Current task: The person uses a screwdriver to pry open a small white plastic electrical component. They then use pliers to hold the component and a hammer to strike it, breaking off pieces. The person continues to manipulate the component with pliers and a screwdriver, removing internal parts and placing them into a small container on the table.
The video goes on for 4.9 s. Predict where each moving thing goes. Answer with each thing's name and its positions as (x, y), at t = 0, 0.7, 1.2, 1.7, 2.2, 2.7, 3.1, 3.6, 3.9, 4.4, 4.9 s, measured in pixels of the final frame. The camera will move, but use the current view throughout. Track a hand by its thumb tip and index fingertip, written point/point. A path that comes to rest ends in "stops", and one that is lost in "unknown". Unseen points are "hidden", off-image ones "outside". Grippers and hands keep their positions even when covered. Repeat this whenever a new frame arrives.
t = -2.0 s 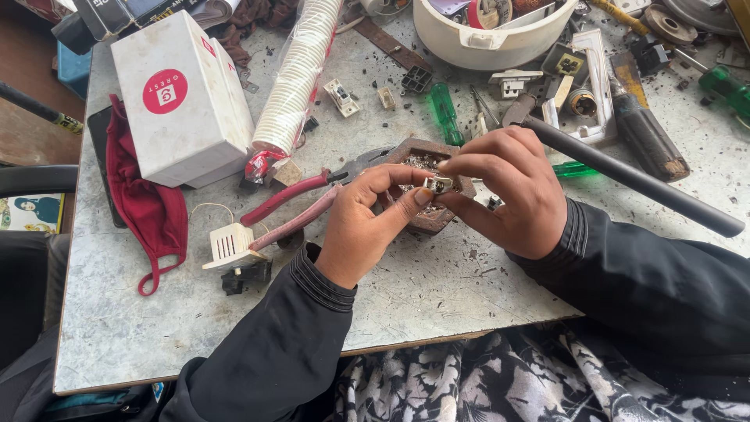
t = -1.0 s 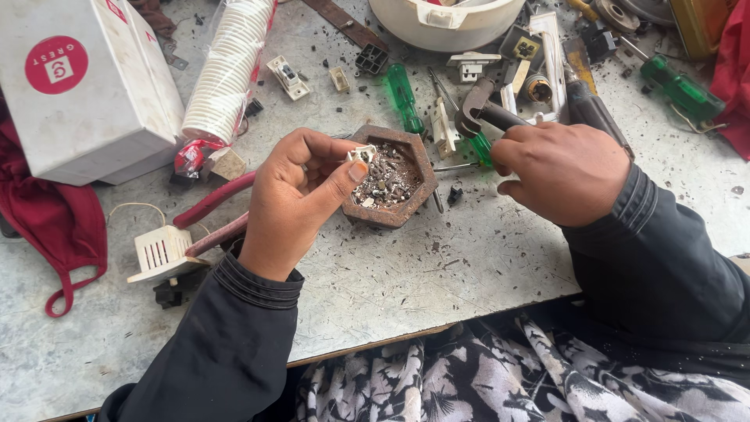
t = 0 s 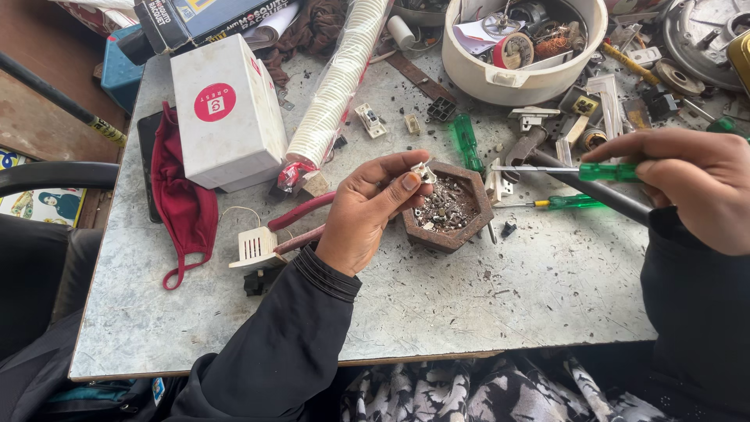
small white plastic electrical component: (423, 173) (422, 172) (425, 180) (411, 163) (418, 170) (411, 168) (413, 166) (416, 166) (415, 166) (415, 170) (411, 179)
green-handled screwdriver: (592, 171) (529, 187) (523, 197) (490, 206) (501, 205) (489, 212) (495, 211) (498, 209) (493, 206) (490, 202) (488, 221)
left hand: (409, 180)/(421, 157) (409, 179)/(424, 156) (420, 187)/(430, 168) (394, 167)/(407, 148) (410, 176)/(422, 160) (400, 171)/(411, 156) (400, 176)/(407, 155) (413, 187)/(406, 162) (410, 179)/(412, 151) (425, 190)/(417, 142) (418, 199)/(418, 161)
right hand: (640, 166)/(584, 156) (536, 204)/(520, 171) (524, 219)/(498, 184) (485, 227)/(467, 185) (500, 224)/(471, 188) (484, 230)/(463, 189) (490, 230)/(469, 191) (494, 228)/(471, 187) (495, 230)/(468, 185) (494, 226)/(465, 184) (489, 239)/(464, 191)

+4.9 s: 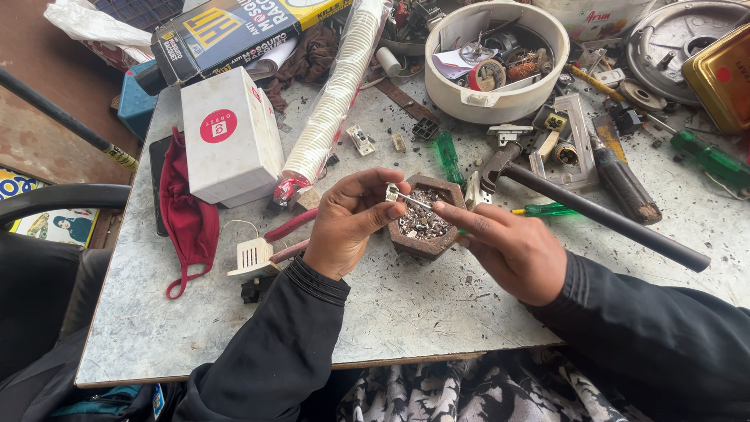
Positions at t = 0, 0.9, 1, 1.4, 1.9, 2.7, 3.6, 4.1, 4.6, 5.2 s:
small white plastic electrical component: (393, 192) (387, 176) (388, 176) (390, 182) (395, 188) (397, 202) (394, 194) (396, 195) (400, 203) (394, 194)
green-handled screwdriver: (463, 230) (465, 224) (468, 221) (474, 213) (481, 208) (471, 223) (459, 219) (460, 216) (447, 222) (434, 220)
left hand: (399, 210)/(398, 176) (389, 191)/(384, 167) (388, 191)/(385, 169) (390, 193)/(395, 169) (393, 200)/(401, 180) (386, 199)/(403, 192) (381, 192)/(398, 183) (382, 194)/(398, 185) (389, 199)/(406, 192) (385, 196)/(398, 180)
right hand: (465, 246)/(438, 201) (468, 238)/(446, 198) (474, 236)/(449, 196) (475, 231)/(448, 196) (485, 228)/(447, 201) (472, 238)/(449, 209) (475, 232)/(447, 206) stops

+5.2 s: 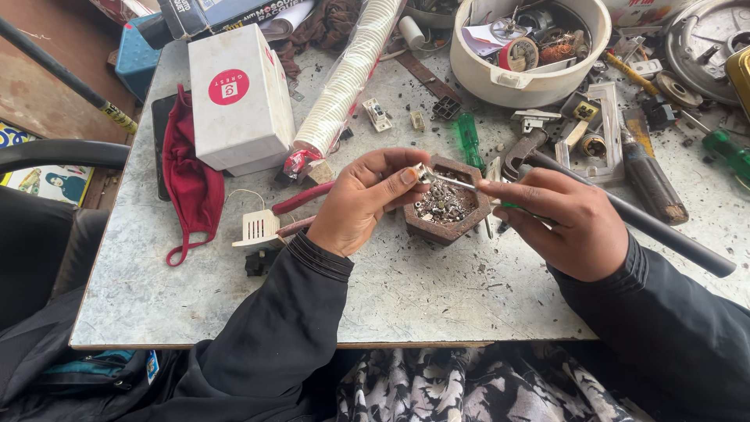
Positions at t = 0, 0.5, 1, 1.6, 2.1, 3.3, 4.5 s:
small white plastic electrical component: (420, 172) (444, 196) hidden hidden (439, 204) (446, 195) (461, 198)
green-handled screwdriver: (502, 202) (585, 150) (597, 181) stops
claw hammer with dark metal handle: (615, 206) (615, 206) (620, 184) (521, 161) (491, 202) (644, 151) (679, 139)
left hand: (409, 174)/(424, 158) (435, 207)/(436, 187) (427, 204)/(440, 174) (452, 249)/(390, 122) (450, 247)/(396, 118) (435, 201)/(433, 190) (449, 207)/(456, 190)
right hand: (504, 218)/(482, 183) (576, 151)/(578, 128) (557, 168)/(564, 151) (501, 180)/(498, 155) (467, 204)/(456, 171) (586, 134)/(601, 107) (467, 210)/(464, 196)

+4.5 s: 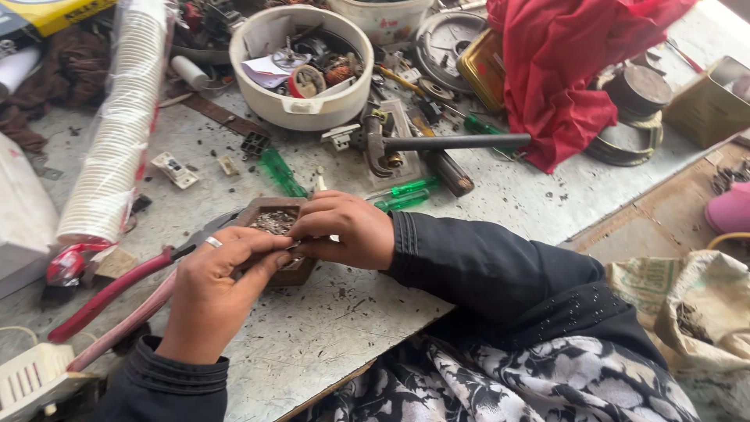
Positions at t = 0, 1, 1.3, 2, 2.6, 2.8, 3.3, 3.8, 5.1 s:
small white plastic electrical component: (293, 245) (290, 242) (282, 240) (289, 247) (286, 242) (286, 244) (260, 234) (253, 231) (246, 235)
green-handled screwdriver: (402, 190) (402, 190) (402, 190) (402, 190) (402, 190) (402, 190) (402, 190) (402, 190) (344, 211)
claw hammer with dark metal handle: (436, 143) (436, 143) (436, 143) (436, 143) (436, 143) (436, 143) (436, 143) (443, 138) (416, 142)
left hand: (283, 258)/(283, 240) (279, 257)/(271, 240) (278, 260)/(271, 234) (288, 257)/(276, 230) (281, 254)/(277, 237) (283, 255)/(279, 238) (256, 245)/(259, 224) (262, 245)/(251, 222) (246, 241)/(253, 227)
right hand: (304, 254)/(295, 242) (296, 258)/(287, 235) (301, 247)/(285, 231) (299, 247)/(293, 238) (297, 255)/(288, 238) (300, 248)/(293, 236) (362, 188)/(359, 169) (370, 178)/(370, 178) (341, 183)/(338, 171)

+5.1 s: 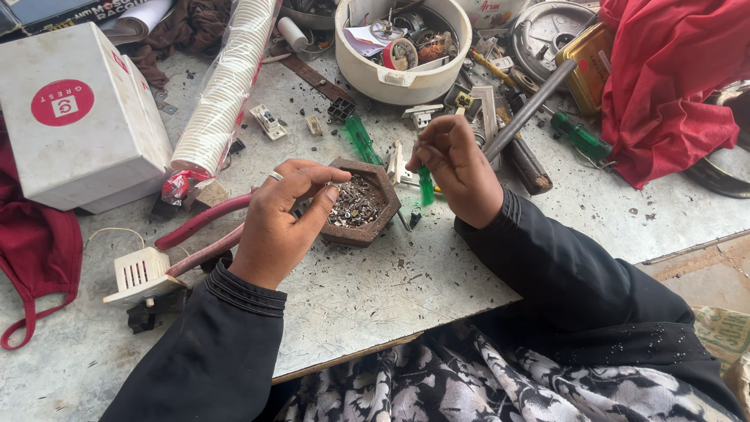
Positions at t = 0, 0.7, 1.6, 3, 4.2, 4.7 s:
small white plastic electrical component: (335, 184) (344, 188) (355, 200) (364, 216) (363, 212) (334, 176)
green-handled screwdriver: (425, 179) hidden (422, 200) hidden (373, 214) (405, 173)
left hand: (334, 190)/(343, 178) (352, 204)/(343, 167) (361, 217)/(352, 188) (360, 232)/(371, 203) (358, 212)/(366, 191) (334, 186)/(341, 163)
right hand: (426, 152)/(426, 140) (403, 199)/(376, 181) (405, 209)/(372, 195) (401, 217)/(381, 207) (392, 220)/(380, 212) (414, 172)/(407, 162)

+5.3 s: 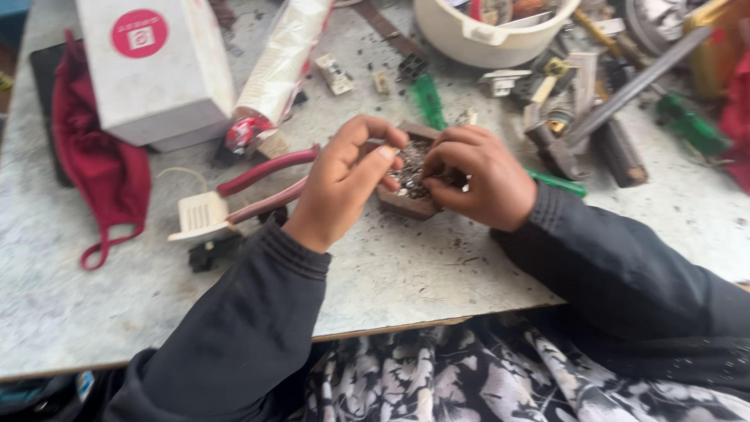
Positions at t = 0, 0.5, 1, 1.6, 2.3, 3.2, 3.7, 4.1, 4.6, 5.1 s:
small white plastic electrical component: (395, 152) (396, 144) (380, 136) (368, 130) (389, 139) (399, 138) (405, 154) (404, 157) (412, 145) (413, 155)
green screwdriver with yellow collar: (546, 181) (546, 181) (546, 181) (546, 181) (546, 181) (546, 181) (520, 166) (521, 159) (529, 157) (518, 169)
left hand: (388, 149)/(401, 139) (384, 141)/(396, 129) (377, 134)/(386, 126) (362, 131)/(370, 119) (380, 135)/(387, 120) (393, 150)/(398, 128) (401, 163)/(411, 139) (397, 165)/(403, 145) (402, 153)/(415, 130) (408, 176)/(415, 140)
right hand: (429, 188)/(429, 174) (429, 182)/(419, 167) outside outside outside (469, 128)/(456, 112) (495, 182)/(501, 162) (516, 170)/(522, 157) (504, 189)/(472, 140) (503, 202)/(463, 168)

